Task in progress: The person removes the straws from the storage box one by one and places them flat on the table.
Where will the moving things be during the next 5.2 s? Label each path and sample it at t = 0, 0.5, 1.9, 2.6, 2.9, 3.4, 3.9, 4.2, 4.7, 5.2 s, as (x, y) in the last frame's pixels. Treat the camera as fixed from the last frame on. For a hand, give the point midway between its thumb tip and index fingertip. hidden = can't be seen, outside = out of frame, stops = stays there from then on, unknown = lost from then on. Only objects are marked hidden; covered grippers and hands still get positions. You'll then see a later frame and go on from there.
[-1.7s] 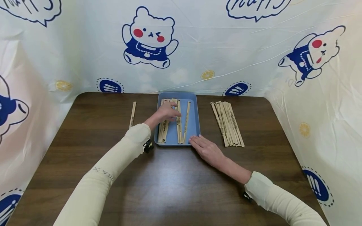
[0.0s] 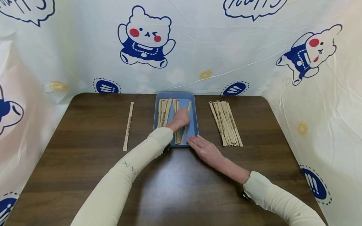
paper-wrapped straw: (186, 123) (186, 122) (135, 122) (124, 125) stops
paper-wrapped straw: (178, 132) (178, 132) (178, 132) (178, 132) (178, 132) (178, 132) (178, 132) (178, 132) (179, 121) (181, 121)
left hand: (180, 120) (179, 118) (128, 119) (118, 123) (118, 121) (130, 111) (156, 109) (166, 111) (173, 113) (174, 119)

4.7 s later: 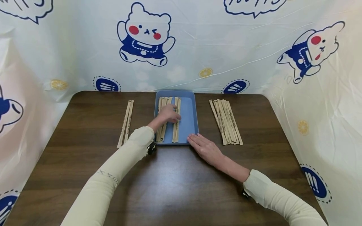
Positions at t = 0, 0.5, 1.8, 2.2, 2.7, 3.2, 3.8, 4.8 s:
paper-wrapped straw: (178, 120) (180, 120) (177, 117) (158, 111) (136, 115) (122, 121) stops
left hand: (173, 112) (174, 118) (169, 113) (152, 108) (130, 111) (117, 117) (117, 116) (158, 108)

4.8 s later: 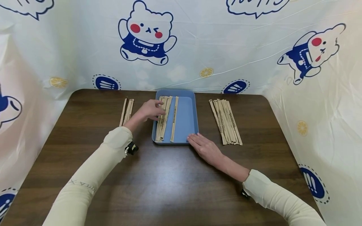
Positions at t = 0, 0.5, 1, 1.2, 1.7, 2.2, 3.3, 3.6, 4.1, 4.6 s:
paper-wrapped straw: (175, 119) (175, 119) (175, 119) (175, 119) (176, 119) (167, 113) (120, 121) stops
left hand: (159, 108) (166, 110) (168, 115) (168, 115) (168, 114) (158, 110) (117, 114) (132, 108) (158, 105) (164, 106)

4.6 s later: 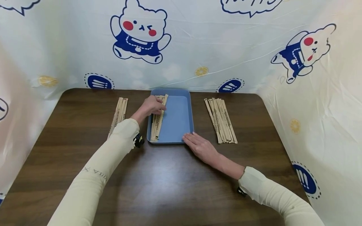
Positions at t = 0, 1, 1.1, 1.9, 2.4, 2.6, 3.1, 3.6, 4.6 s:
paper-wrapped straw: (162, 116) (169, 116) (170, 116) (170, 117) (169, 116) (166, 113) (149, 109) (126, 115) (110, 121)
left hand: (159, 105) (162, 111) (162, 111) (163, 111) (161, 109) (158, 106) (146, 100) (123, 106) (107, 114)

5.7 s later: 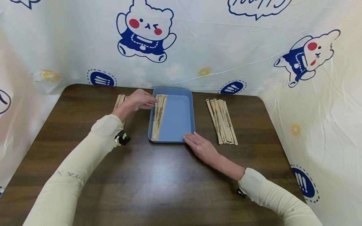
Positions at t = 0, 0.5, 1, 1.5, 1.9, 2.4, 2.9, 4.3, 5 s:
paper-wrapped straw: (158, 117) (158, 117) (161, 117) (161, 117) (162, 117) (163, 118) (164, 118) (158, 112) (116, 118)
left hand: (150, 100) (156, 103) (158, 104) (158, 100) (157, 101) (158, 105) (160, 108) (154, 101) (117, 110)

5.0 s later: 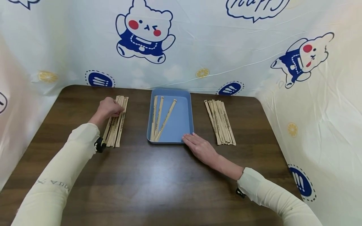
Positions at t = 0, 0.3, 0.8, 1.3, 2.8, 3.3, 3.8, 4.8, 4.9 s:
paper-wrapped straw: (166, 120) (166, 120) (166, 120) (166, 120) (166, 119) (160, 112) (134, 110) (118, 116) (117, 117)
left hand: (115, 111) (113, 112) (145, 103) (161, 107) (160, 112) (155, 103) (129, 101) (120, 104) (126, 102)

